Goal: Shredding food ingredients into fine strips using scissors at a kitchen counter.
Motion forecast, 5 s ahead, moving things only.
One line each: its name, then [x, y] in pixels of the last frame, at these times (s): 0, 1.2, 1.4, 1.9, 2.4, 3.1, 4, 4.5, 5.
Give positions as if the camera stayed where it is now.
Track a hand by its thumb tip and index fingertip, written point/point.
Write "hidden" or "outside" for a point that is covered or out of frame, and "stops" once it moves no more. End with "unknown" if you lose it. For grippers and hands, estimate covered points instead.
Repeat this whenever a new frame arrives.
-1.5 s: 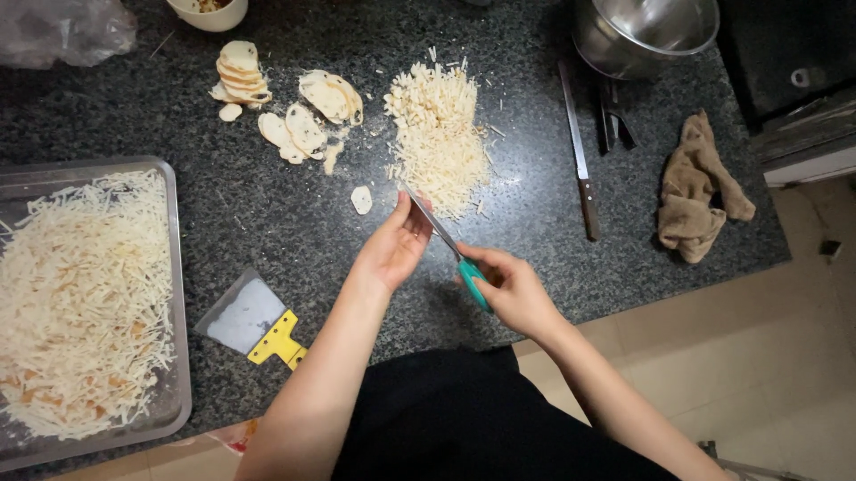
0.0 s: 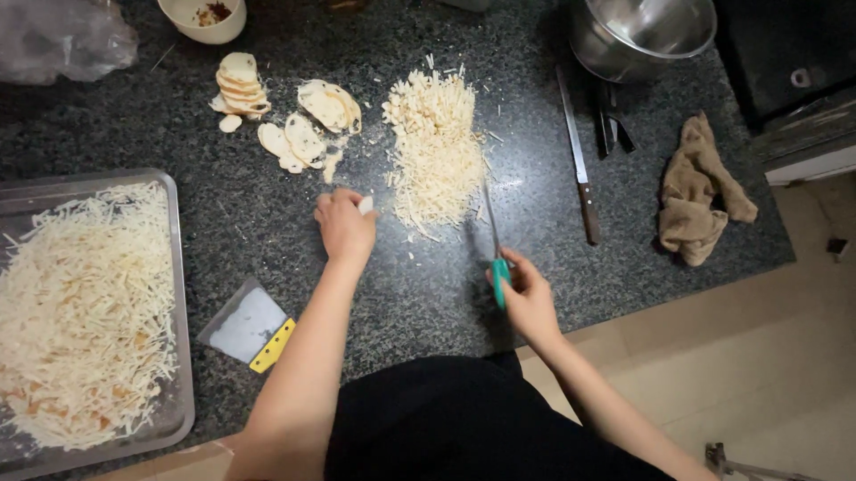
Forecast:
teal-handled scissors: [498, 255] [464, 260] stops
small white food slice: [365, 204] [407, 204] stops
left hand: [379, 214]/[358, 204] [409, 206]/[406, 196] stops
right hand: [485, 276]/[501, 253] [474, 292]/[466, 255] stops

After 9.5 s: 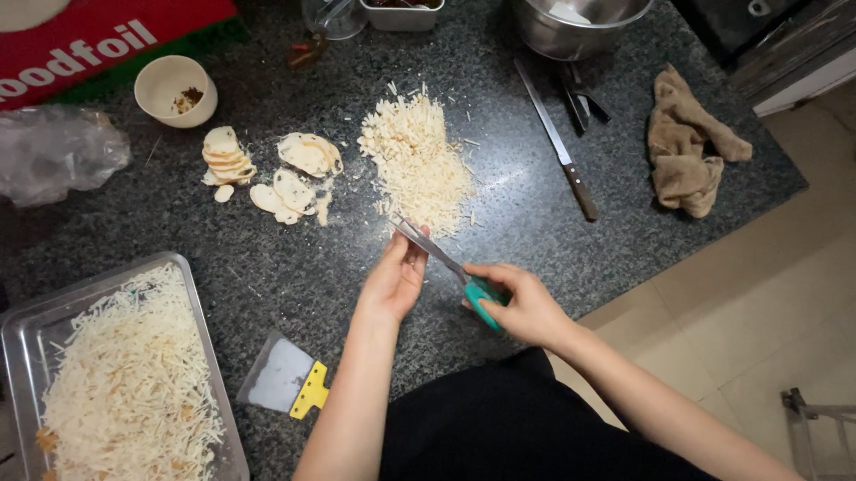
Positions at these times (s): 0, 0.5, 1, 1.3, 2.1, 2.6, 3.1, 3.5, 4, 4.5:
teal-handled scissors: [464, 277] [464, 275] [463, 276] [464, 274] [463, 271] [462, 272] [461, 273] [462, 272] [480, 260] [531, 225]
left hand: [398, 232]/[406, 225] [395, 229]/[407, 225] [396, 224]/[410, 221] [394, 227]/[409, 226] [402, 228]/[409, 221] [400, 228]/[403, 223] [402, 231]/[405, 228] [402, 230]/[403, 228] [408, 230]/[399, 236] [299, 188]/[274, 181]
right hand: [481, 309]/[462, 270] [471, 309]/[464, 269] [471, 307]/[462, 266] [473, 304]/[462, 268] [479, 302]/[463, 264] [479, 300]/[462, 267] [478, 302]/[461, 264] [479, 302]/[460, 266] [488, 295]/[487, 260] [531, 257]/[547, 224]

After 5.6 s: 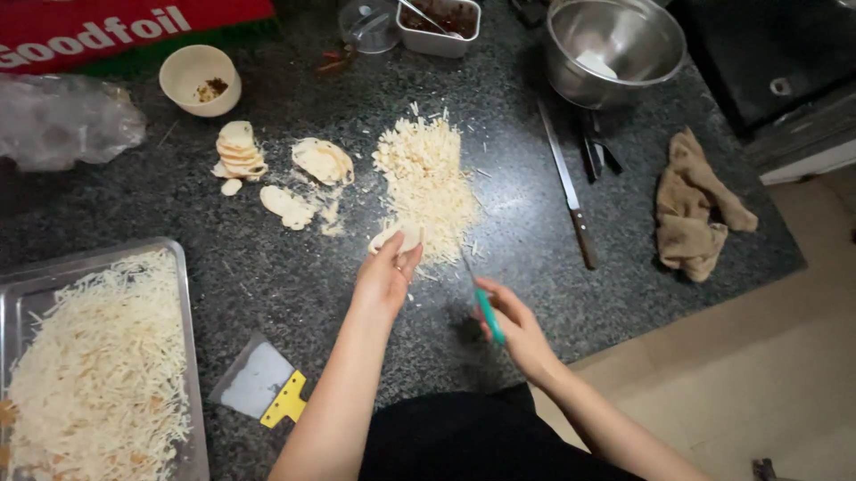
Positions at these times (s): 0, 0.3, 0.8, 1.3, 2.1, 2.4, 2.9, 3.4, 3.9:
teal-handled scissors: [476, 286] [465, 277] [470, 290] [514, 270] [482, 288] [466, 296] [470, 296] [468, 299] [476, 293]
large oval white food slice: [395, 239] [398, 239] [407, 238] [357, 237] [345, 238] stops
left hand: [399, 236]/[398, 237] [401, 230]/[406, 233] [414, 229]/[416, 236] [382, 250]/[368, 221] [429, 236]/[423, 230] [427, 233]/[423, 230] [426, 236]/[421, 231] [424, 237]/[417, 234] [405, 233]/[403, 227]
right hand: [485, 310]/[479, 281] [480, 294]/[469, 294] [474, 315]/[473, 293] [506, 293]/[509, 272] [478, 312]/[481, 285] [468, 325]/[468, 291] [477, 326]/[470, 293] [478, 330]/[468, 292] [481, 324]/[477, 287]

